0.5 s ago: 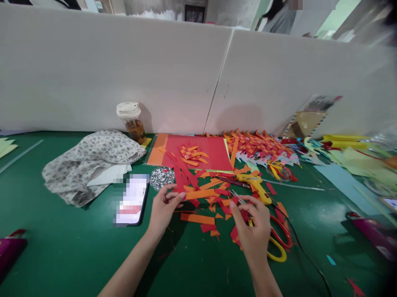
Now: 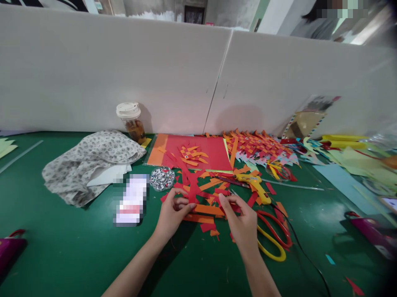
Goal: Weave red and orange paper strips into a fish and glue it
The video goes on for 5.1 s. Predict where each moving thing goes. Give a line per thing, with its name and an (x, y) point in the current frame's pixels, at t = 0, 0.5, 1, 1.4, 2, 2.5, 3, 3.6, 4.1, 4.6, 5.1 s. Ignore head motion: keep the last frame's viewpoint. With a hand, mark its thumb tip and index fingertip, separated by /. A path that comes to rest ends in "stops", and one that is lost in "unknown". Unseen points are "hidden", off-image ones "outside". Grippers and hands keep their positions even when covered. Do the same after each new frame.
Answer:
woven red and orange paper strips: (196, 205) (186, 191) (185, 191) (192, 199) (196, 205) stops
orange paper strip: (200, 219) (200, 219) (216, 204) (223, 193) (225, 190) (219, 186) (217, 186) (212, 184) (209, 183) (204, 194) (215, 181)
left hand: (195, 204)/(185, 197) (181, 191)/(171, 190) (181, 191)/(171, 190) (189, 197)/(182, 187) (194, 204)/(190, 194) (196, 207)/(193, 192) (196, 207)/(191, 188) (196, 208)/(193, 189) (197, 209)/(194, 190) (196, 207)/(191, 192) (197, 207)/(193, 197)
right hand: (221, 199)/(223, 206) (215, 199)/(221, 190) (211, 204)/(215, 204) (222, 198)/(224, 197) (225, 199)/(226, 198) (219, 193)/(221, 194) (219, 193)/(220, 194) (214, 190)/(217, 191) (210, 190)/(214, 191) (207, 200)/(210, 202) (216, 188)/(219, 190)

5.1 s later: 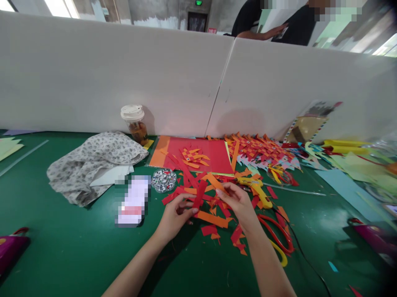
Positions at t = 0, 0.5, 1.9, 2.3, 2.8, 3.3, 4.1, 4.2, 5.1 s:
woven red and orange paper strips: (198, 210) (200, 211) (199, 212) (200, 212) (200, 212) (200, 213) (202, 213) (202, 213) (188, 193)
orange paper strip: (216, 184) (212, 184) (207, 200) (205, 201) (206, 200) (203, 207) (204, 208) (204, 208) (194, 189)
left hand: (198, 209)/(194, 199) (199, 211)/(196, 200) (200, 211)/(195, 191) (199, 211)/(194, 191) (199, 210)/(194, 192) (199, 211)/(195, 192) (199, 210)/(195, 194) (199, 209)/(194, 195) (177, 192)/(177, 191)
right hand: (217, 191)/(221, 192) (213, 192)/(216, 192) (208, 204)/(209, 195) (209, 200)/(207, 200) (211, 199)/(210, 198) (209, 204)/(208, 206) (209, 209)/(208, 208) (210, 209)/(209, 208) (213, 205)/(210, 205)

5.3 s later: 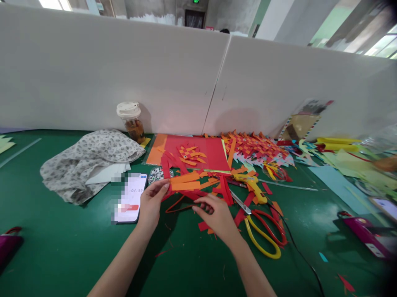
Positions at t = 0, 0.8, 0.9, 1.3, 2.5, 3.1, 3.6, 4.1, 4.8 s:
woven red and orange paper strips: (177, 183) (178, 184) (180, 186) (191, 196) (199, 216) (200, 216) stops
orange paper strip: (185, 178) (185, 179) (188, 182) (198, 194) (210, 220) (211, 221) (212, 223) stops
orange paper strip: (181, 202) (187, 220) (211, 208) (233, 185) (215, 186) (213, 187) (210, 189) (203, 202) (212, 209)
left hand: (168, 185)/(167, 181) (170, 186)/(167, 181) (172, 187)/(167, 180) (182, 194)/(179, 188) (195, 208)/(196, 199) (195, 209)/(196, 200) (194, 210)/(196, 200) (196, 212)/(195, 201) (196, 211)/(189, 203)
right hand: (195, 207)/(195, 204) (197, 227)/(198, 229) (214, 220)/(213, 221) (237, 196)/(237, 198) (220, 194)/(220, 196) (217, 196)/(217, 198) (216, 198)/(218, 202) (210, 207)/(213, 211) (210, 198)/(208, 190)

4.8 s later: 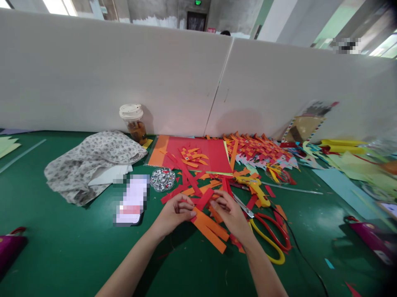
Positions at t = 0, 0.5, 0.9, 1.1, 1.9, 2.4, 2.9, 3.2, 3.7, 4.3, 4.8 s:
woven red and orange paper strips: (203, 222) (204, 222) (203, 220) (203, 220) (204, 218) (203, 222) (202, 223) (201, 224) (207, 226) (199, 211) (173, 183)
orange paper strip: (215, 228) (214, 228) (213, 225) (213, 224) (212, 221) (209, 222) (207, 224) (206, 222) (205, 218) (204, 214) (176, 181)
orange paper strip: (215, 213) (215, 210) (213, 209) (209, 210) (209, 209) (210, 216) (209, 215) (208, 216) (212, 219) (206, 205) (175, 173)
left hand: (198, 214)/(191, 206) (198, 215)/(191, 206) (198, 214)/(190, 205) (197, 213)/(190, 204) (197, 211)/(191, 203) (199, 210)/(197, 205) (196, 206)/(195, 211) (198, 210)/(195, 210) (203, 219)/(202, 211) (191, 202)/(187, 194) (164, 184)/(159, 179)
right hand: (212, 201)/(210, 192) (211, 203)/(214, 194) (211, 204)/(211, 205) (209, 207)/(208, 207) (209, 209)/(207, 208) (202, 218)/(202, 218) (204, 219)/(203, 218) (204, 220)/(204, 212) (203, 205)/(205, 207) (216, 196)/(215, 191) (216, 226)/(215, 225)

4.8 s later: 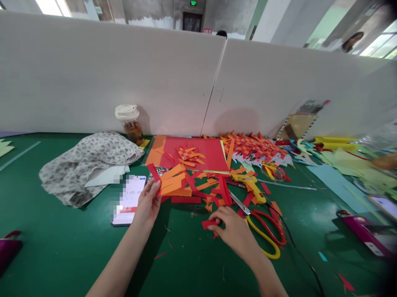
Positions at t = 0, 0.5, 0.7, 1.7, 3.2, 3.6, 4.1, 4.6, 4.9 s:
woven red and orange paper strips: (171, 181) (174, 183) (176, 185) (176, 185) (177, 186) (179, 189) (193, 209) stops
orange paper strip: (173, 180) (177, 182) (178, 183) (178, 184) (178, 184) (182, 186) (197, 210) stops
orange paper strip: (172, 172) (177, 174) (178, 175) (178, 176) (179, 177) (182, 179) (197, 203) (190, 199) (195, 197)
red paper strip: (186, 200) (186, 200) (188, 202) (209, 190) (172, 228) (210, 206) (235, 195) (205, 205) (214, 199)
left hand: (161, 183)/(156, 178) (164, 185)/(159, 180) (164, 186)/(160, 180) (165, 186)/(161, 180) (165, 187)/(160, 182) (169, 187)/(163, 184) (186, 202)/(181, 200) (191, 205)/(193, 199) (186, 202)/(189, 201)
right hand: (213, 223)/(212, 222) (197, 199)/(198, 198) (198, 199)/(201, 198) (211, 197)/(211, 196) (185, 232)/(181, 231) (217, 214)/(215, 214) (240, 211)/(239, 210) (210, 215)/(207, 216) (215, 211)/(213, 214)

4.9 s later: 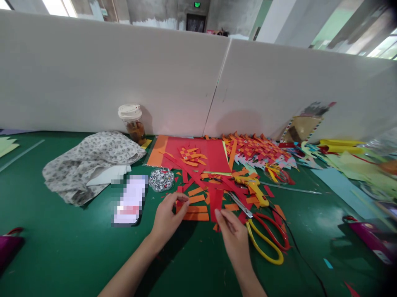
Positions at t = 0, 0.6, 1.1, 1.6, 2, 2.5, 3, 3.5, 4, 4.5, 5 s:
red paper strip: (216, 201) (240, 204) stops
left hand: (187, 204)/(190, 202) (185, 206)/(190, 200) (188, 217)/(192, 197) (187, 211)/(191, 204) (186, 208)/(186, 210) (188, 207)/(186, 201) (183, 207)/(187, 202) (178, 201)/(179, 192) (180, 203)/(183, 205) (182, 214)/(186, 205) (177, 218)/(185, 205)
right hand: (216, 214)/(214, 216) (225, 210)/(224, 201) (201, 214)/(198, 202) (204, 212)/(204, 201) (204, 211)/(198, 198) (203, 214)/(196, 203) (193, 226)/(187, 206) (189, 222)/(186, 207) (201, 214)/(201, 208) (201, 211)/(210, 218) (193, 218)/(193, 219)

